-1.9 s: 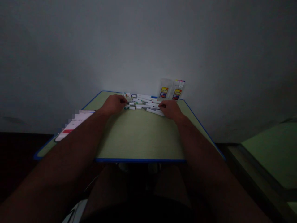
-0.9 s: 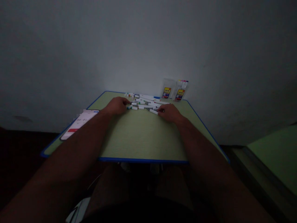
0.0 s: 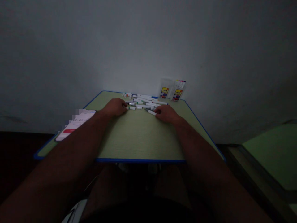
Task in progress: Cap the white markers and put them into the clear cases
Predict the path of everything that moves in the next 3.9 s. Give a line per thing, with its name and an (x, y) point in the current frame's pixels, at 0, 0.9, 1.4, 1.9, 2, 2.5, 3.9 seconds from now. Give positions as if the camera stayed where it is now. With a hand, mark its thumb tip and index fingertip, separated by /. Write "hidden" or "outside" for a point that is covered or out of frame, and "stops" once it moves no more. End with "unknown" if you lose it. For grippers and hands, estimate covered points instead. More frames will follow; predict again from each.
white marker with teal end: (154, 113) (160, 114) stops
white marker cap with teal tip: (127, 108) (131, 106) (132, 107) (132, 107) (132, 106) (132, 106) (134, 108)
left hand: (126, 110)/(127, 107) (134, 104)/(132, 104) (135, 104)/(133, 104) (136, 104)/(134, 104) (136, 104)/(134, 104) (136, 104)/(133, 105) (136, 105)/(135, 107)
right hand: (157, 115)/(155, 113) (157, 109)/(158, 109) (156, 109)/(157, 108) (154, 108)/(156, 109) (154, 107)/(156, 108) (154, 106)/(156, 108) (153, 109)/(153, 109)

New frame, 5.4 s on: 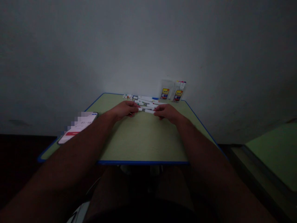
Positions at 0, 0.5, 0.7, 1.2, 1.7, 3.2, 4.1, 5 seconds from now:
white marker with teal end: (151, 112) (151, 112) (151, 112) (151, 113) (150, 112) (150, 107) (149, 105) (149, 102)
white marker cap with teal tip: (140, 109) (140, 110) (140, 109) (141, 110) (141, 110) (139, 108) (137, 103) (138, 102)
left hand: (139, 110)/(139, 109) (139, 111)/(139, 109) (140, 111)/(139, 110) (140, 111)/(140, 110) (140, 112)/(141, 111) (139, 107)/(139, 104) (138, 106)/(137, 101) (138, 100)/(137, 103)
right hand: (153, 114)/(154, 112) (153, 115)/(154, 113) (153, 115)/(154, 113) (153, 115)/(153, 113) (152, 115)/(152, 112) (156, 106)/(157, 104) (157, 105)/(157, 103) (159, 99)/(159, 105)

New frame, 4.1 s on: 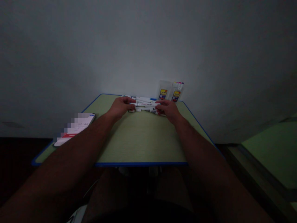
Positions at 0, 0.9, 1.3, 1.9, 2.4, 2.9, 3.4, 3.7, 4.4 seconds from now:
left hand: (136, 107)/(135, 102) (136, 100)/(135, 104) (135, 99)/(135, 105) (135, 99)/(135, 104) (136, 101)/(136, 103) (137, 105)/(137, 105) (137, 108)/(138, 105) stops
right hand: (155, 106)/(156, 104) (157, 100)/(158, 106) (158, 99)/(158, 108) (157, 99)/(158, 108) (158, 99)/(158, 108) (157, 103)/(159, 108) (158, 105)/(158, 106) (160, 104)/(158, 103) (160, 104)/(159, 103)

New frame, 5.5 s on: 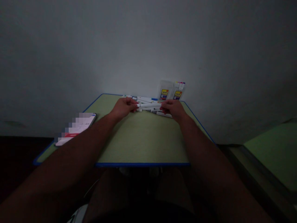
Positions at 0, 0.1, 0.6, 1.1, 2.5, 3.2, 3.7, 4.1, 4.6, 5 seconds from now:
white marker with teal end: (150, 105) (151, 105) (149, 105) (146, 105) (159, 104) (157, 105) (154, 104) stops
white marker cap with teal tip: (138, 105) (138, 105) (138, 105) (133, 101) (152, 114) (147, 113) (144, 110) (142, 109) (142, 109) (144, 110)
left hand: (138, 106)/(138, 106) (138, 107)/(138, 106) (138, 106)/(137, 105) (137, 106)/(136, 100) (143, 112)/(145, 108) (145, 116)/(146, 112) (142, 111)/(143, 110) (140, 111)/(142, 110) (139, 111)/(141, 110) (141, 113)/(143, 112)
right hand: (160, 104)/(162, 105) (160, 104)/(162, 105) (159, 105)/(161, 105) (157, 108)/(158, 105) (153, 107)/(155, 107) (152, 106)/(154, 106) (157, 101)/(159, 102) (162, 99)/(162, 100) (162, 100)/(164, 101) (163, 100)/(165, 100)

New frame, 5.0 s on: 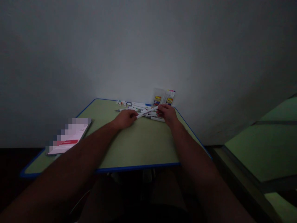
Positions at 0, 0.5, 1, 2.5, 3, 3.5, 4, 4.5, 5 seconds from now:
white marker with teal end: (148, 111) (163, 102) (182, 83) hidden hidden hidden hidden hidden hidden
white marker cap with teal tip: (139, 116) (154, 107) (174, 89) hidden hidden hidden hidden hidden hidden
left hand: (136, 118)/(138, 117) (138, 124)/(139, 122) stops
right hand: (157, 107)/(158, 107) (172, 95)/(173, 95) (191, 76)/(193, 73) unknown

